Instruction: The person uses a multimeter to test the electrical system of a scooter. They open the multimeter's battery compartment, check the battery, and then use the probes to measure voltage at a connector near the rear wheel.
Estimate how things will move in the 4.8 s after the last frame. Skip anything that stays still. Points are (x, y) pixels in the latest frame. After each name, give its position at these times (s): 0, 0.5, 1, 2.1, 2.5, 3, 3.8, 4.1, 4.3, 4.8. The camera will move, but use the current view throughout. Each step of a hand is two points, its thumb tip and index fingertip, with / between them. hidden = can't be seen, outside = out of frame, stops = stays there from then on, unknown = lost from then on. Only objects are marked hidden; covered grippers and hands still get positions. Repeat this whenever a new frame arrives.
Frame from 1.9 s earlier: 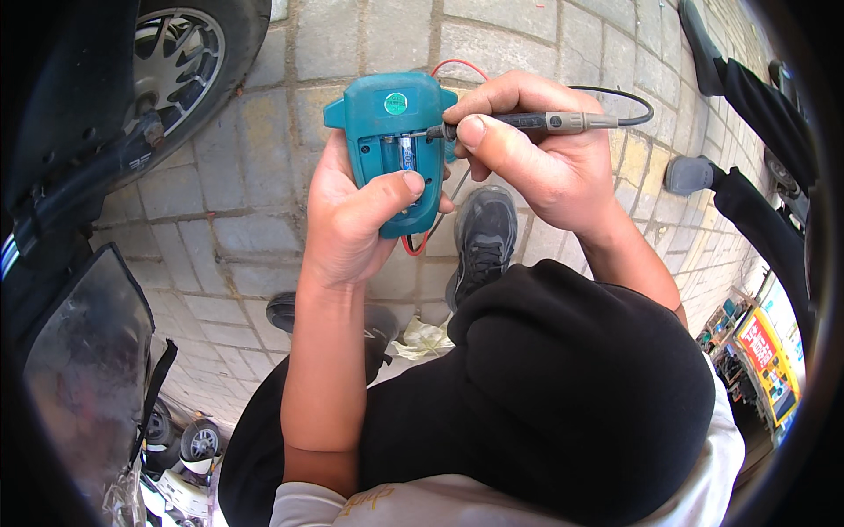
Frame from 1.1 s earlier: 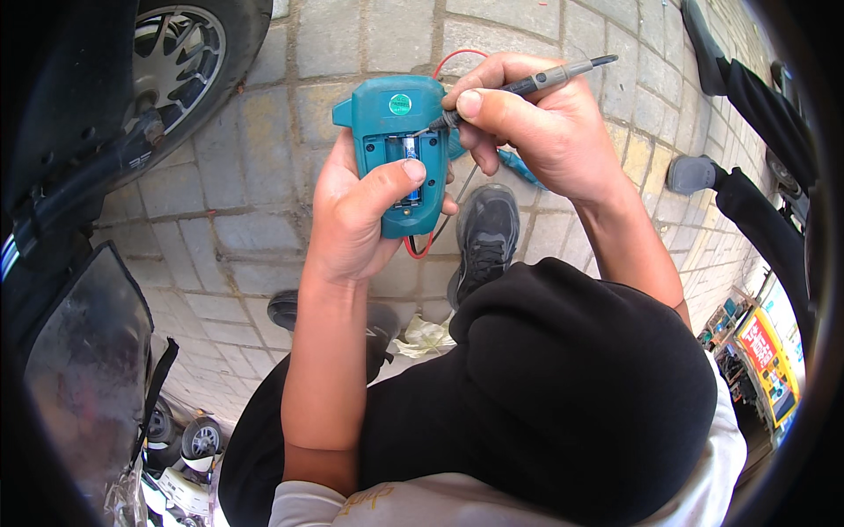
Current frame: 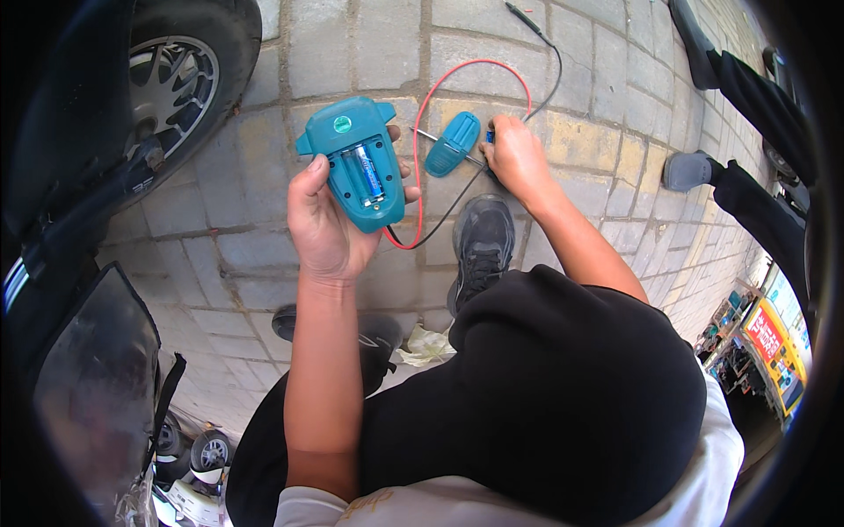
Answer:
teal multimeter: (356, 159) (369, 158) (376, 163) (382, 158) (375, 173) (358, 163) (344, 164) (359, 161) stops
blue battery: (491, 133) (473, 142) (405, 176) (380, 178) (371, 180) (361, 182) (351, 174) (368, 174) stops
teal battery cover with kickstand: (452, 144) (452, 144) (452, 144) (452, 144) (452, 144) (452, 144) (448, 149) (446, 154) (449, 157) (460, 122)
left hand: (312, 153)/(365, 113) (312, 146)/(374, 102) (309, 151)/(376, 111) (383, 184)/(377, 119) (379, 209)/(379, 126) (376, 173)/(376, 107) (316, 161)/(350, 120) (329, 159)/(368, 121) (314, 158)/(369, 121) (330, 152)/(376, 130)
right hand: (485, 146)/(494, 127) (488, 142)/(478, 118) (414, 168)/(409, 143) (429, 176)/(399, 165) (452, 182)/(432, 169) (485, 141)/(467, 123) (474, 156)/(451, 126) (472, 166)/(444, 136) (469, 163)/(455, 139) (480, 110)/(471, 117)

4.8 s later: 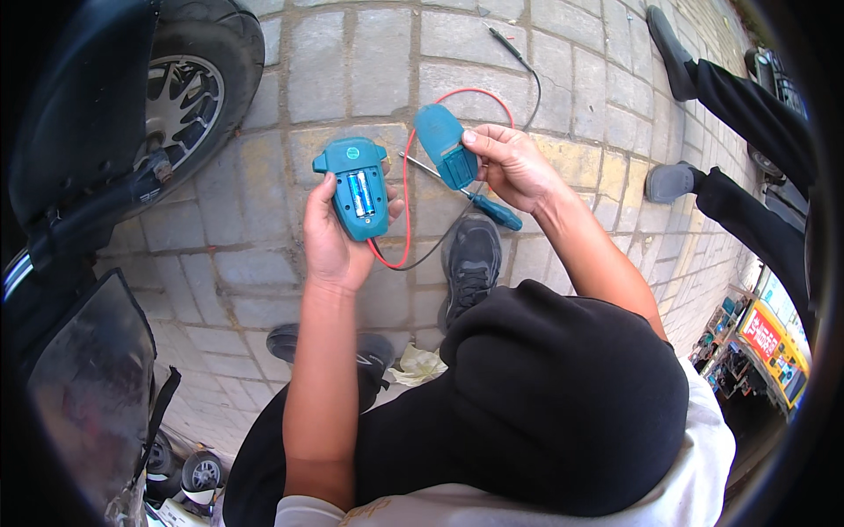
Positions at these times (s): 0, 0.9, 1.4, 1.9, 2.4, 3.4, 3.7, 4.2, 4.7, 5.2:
teal multimeter: (356, 184) (375, 179) (383, 185) (388, 184) (383, 179) (382, 174) (392, 173) (388, 169) (384, 174) (389, 183)
blue battery: (356, 194) (381, 189) hidden hidden hidden (386, 180) hidden hidden hidden hidden
teal battery cover with kickstand: (447, 146) (440, 142) (396, 164) (397, 176) (398, 187) (410, 183) (415, 178) (410, 184) (402, 194) (421, 206)
left hand: (326, 173)/(368, 153) (374, 178)/(382, 148) (405, 203)/(398, 160) (407, 204)/(406, 163) (396, 190)/(393, 152) (374, 191)/(416, 155) (366, 199)/(412, 145) (415, 214)/(399, 139) (427, 235)/(401, 154) (448, 275)/(405, 167)
right hand: (464, 134)/(456, 140) (442, 155)/(451, 157) (419, 127)/(427, 118) (409, 151)/(413, 137) (430, 189)/(426, 175) (435, 162)/(439, 154) (438, 172)/(440, 150) (449, 199)/(446, 174) (446, 205)/(440, 181) (461, 213)/(457, 192)

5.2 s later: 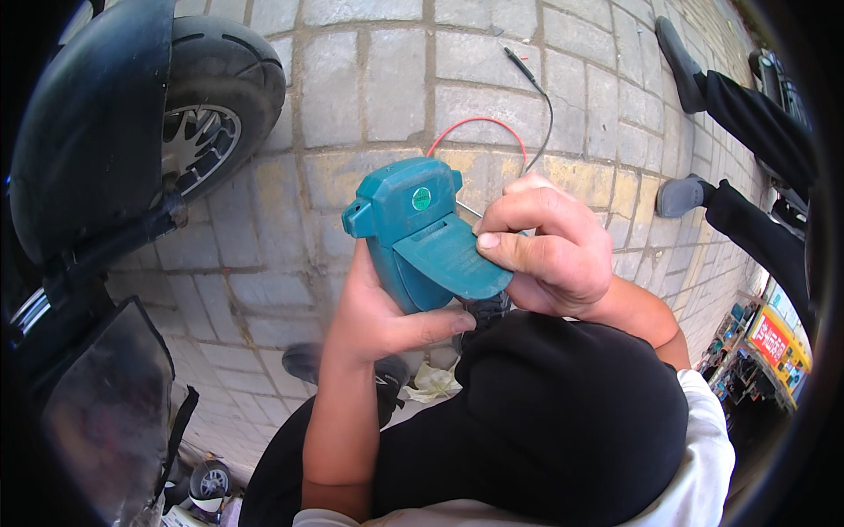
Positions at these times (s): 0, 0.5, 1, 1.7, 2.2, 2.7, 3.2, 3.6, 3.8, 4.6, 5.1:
teal multimeter: (411, 227) (411, 225) (408, 217) (394, 209) (400, 215) (410, 208) (415, 206) (417, 195) (411, 187) (411, 188) (432, 176)
teal battery cover with kickstand: (447, 261) (451, 262) (443, 251) (419, 255) (415, 235) (422, 225) (422, 210) (424, 201) (418, 211) (418, 227) (432, 218)
left hand: (469, 318)/(426, 208) (473, 337)/(423, 209) (477, 317)/(423, 199) (441, 284)/(405, 191) (375, 254)/(429, 194) (402, 235)/(393, 170) (447, 255)/(402, 170) (448, 248)/(390, 162) (435, 239)/(375, 166) (443, 265)/(388, 175) (448, 278)/(389, 175)
right hand: (483, 258)/(481, 245) (482, 256)/(489, 242) (478, 256)/(481, 234) (459, 259)/(461, 248) (442, 215)/(447, 188) (443, 211)/(446, 200) (435, 189)/(455, 169) (443, 184)/(450, 159) (446, 216)/(442, 196) (442, 275)/(466, 120) (458, 269)/(496, 115)

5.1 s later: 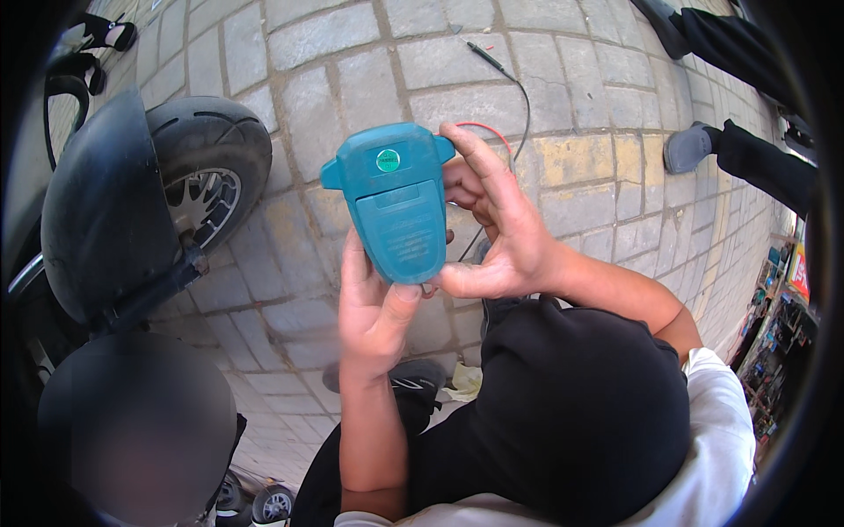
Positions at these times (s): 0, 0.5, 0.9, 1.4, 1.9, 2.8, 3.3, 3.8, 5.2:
teal multimeter: (394, 194) (383, 247) (385, 251) (390, 255) (414, 243) (332, 241) (346, 241) (354, 236) (343, 226)
teal battery cover with kickstand: (402, 232) (409, 276) (417, 272) (419, 271) (442, 266) (328, 241) (347, 243) (357, 238) (346, 229)
teal-handled screwdriver: hidden hidden hidden hidden hidden (478, 216) (478, 216) hidden (496, 189)
left hand: (419, 285)/(365, 199) (367, 255)/(339, 184) (380, 257)/(333, 199) (378, 251)/(331, 206) (409, 256)/(366, 189) (314, 234)/(335, 218) (332, 234)/(348, 217) (352, 237)/(356, 210) (363, 245)/(346, 201)
right hand: (440, 273)/(440, 122) (451, 313)/(399, 173) (462, 300)/(410, 198) (461, 294)/(417, 216) (433, 254)/(418, 205) (453, 185)/(452, 173) (424, 156)/(425, 152) (405, 218)/(408, 211) (482, 172)/(477, 146)

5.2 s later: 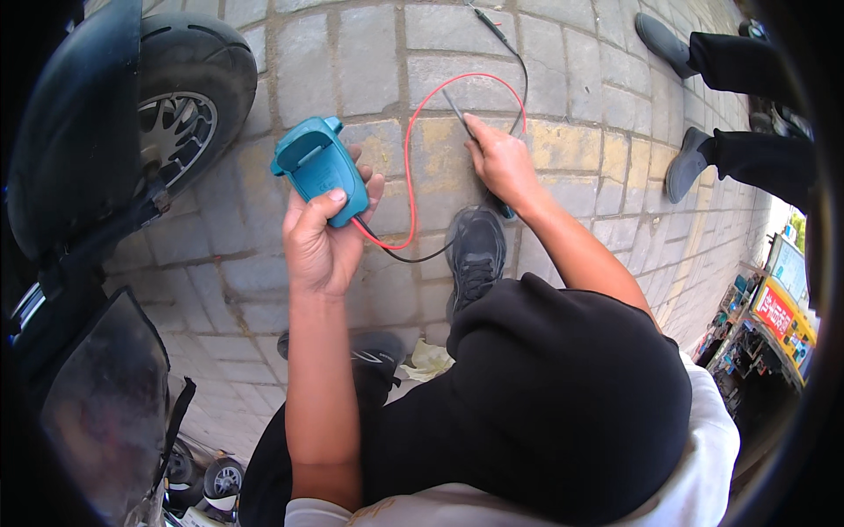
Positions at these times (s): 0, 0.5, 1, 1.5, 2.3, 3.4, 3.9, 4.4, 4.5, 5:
teal multimeter: (322, 171) (292, 173) (325, 164) (346, 164) (355, 164) (362, 173) (363, 174) (351, 170) (349, 170) (378, 163)
teal battery cover with kickstand: (324, 174) (294, 174) (326, 168) (347, 171) (358, 173) (366, 174) (365, 175) (358, 174) (367, 156) hidden
teal-handled screwdriver: (483, 161) (464, 84) (510, 97) (557, 126) (531, 100) (522, 135) (523, 151) (511, 92) (486, 91) (368, 145)
left hand: (341, 191)/(328, 146) (315, 191)/(297, 143) (332, 184)/(322, 138) (357, 189)/(343, 136) (367, 191)/(351, 136) (365, 189)/(357, 145) (366, 189)/(358, 147) (337, 170)/(343, 145) (354, 170)/(329, 144) (404, 180)/(307, 139)
right hand: (469, 143)/(469, 116) (502, 88)/(490, 79) (455, 134)/(434, 152) (439, 168)/(412, 165) (427, 177)/(401, 164) (415, 198)/(402, 163) (419, 195)/(400, 173) (466, 116)/(457, 121) (462, 113)/(461, 122) (393, 171)/(374, 163)

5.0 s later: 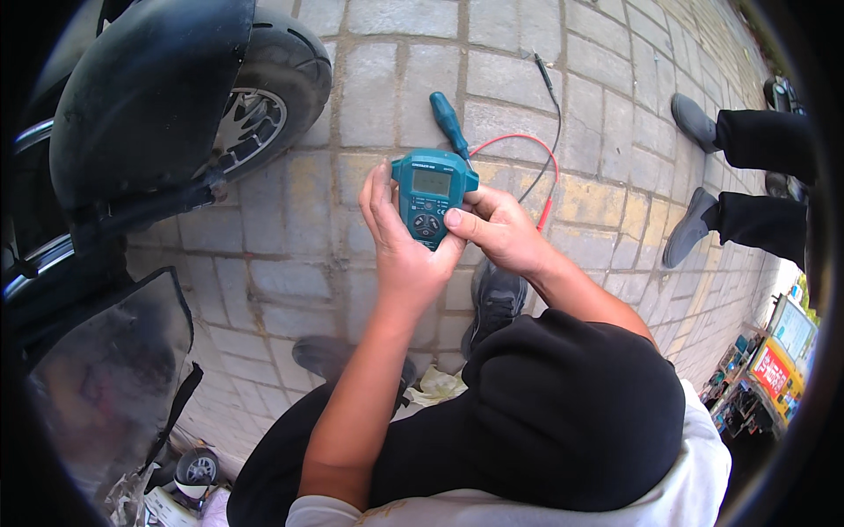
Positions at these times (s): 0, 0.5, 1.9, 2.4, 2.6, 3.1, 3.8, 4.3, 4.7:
teal multimeter: (431, 196) (373, 196) (323, 242) stops
black test probe: (543, 72) (543, 72) (531, 54) (186, 325) (118, 368) (76, 335) (56, 312) (48, 392) (46, 388)
red test probe: (545, 213) (545, 213) (534, 58) (103, 451) hidden (57, 338) (44, 323) hidden (48, 401)
black cable connector: hidden hidden hidden hidden hidden (24, 291) (35, 274) (32, 340) (35, 340)
left hand: (456, 217)/(376, 163) (403, 217)/(344, 185) (588, 465)/(602, 440) (114, 337)/(130, 333) (30, 290)/(31, 290) unknown
right hand: (451, 207)/(430, 196) (458, 324)/(429, 283) (530, 73)/(534, 69) (230, 346)/(279, 314) (154, 387)/(204, 378) (97, 337)/(102, 304) (79, 313)/(87, 286) (82, 386)/(62, 364) (73, 377)/(57, 356)

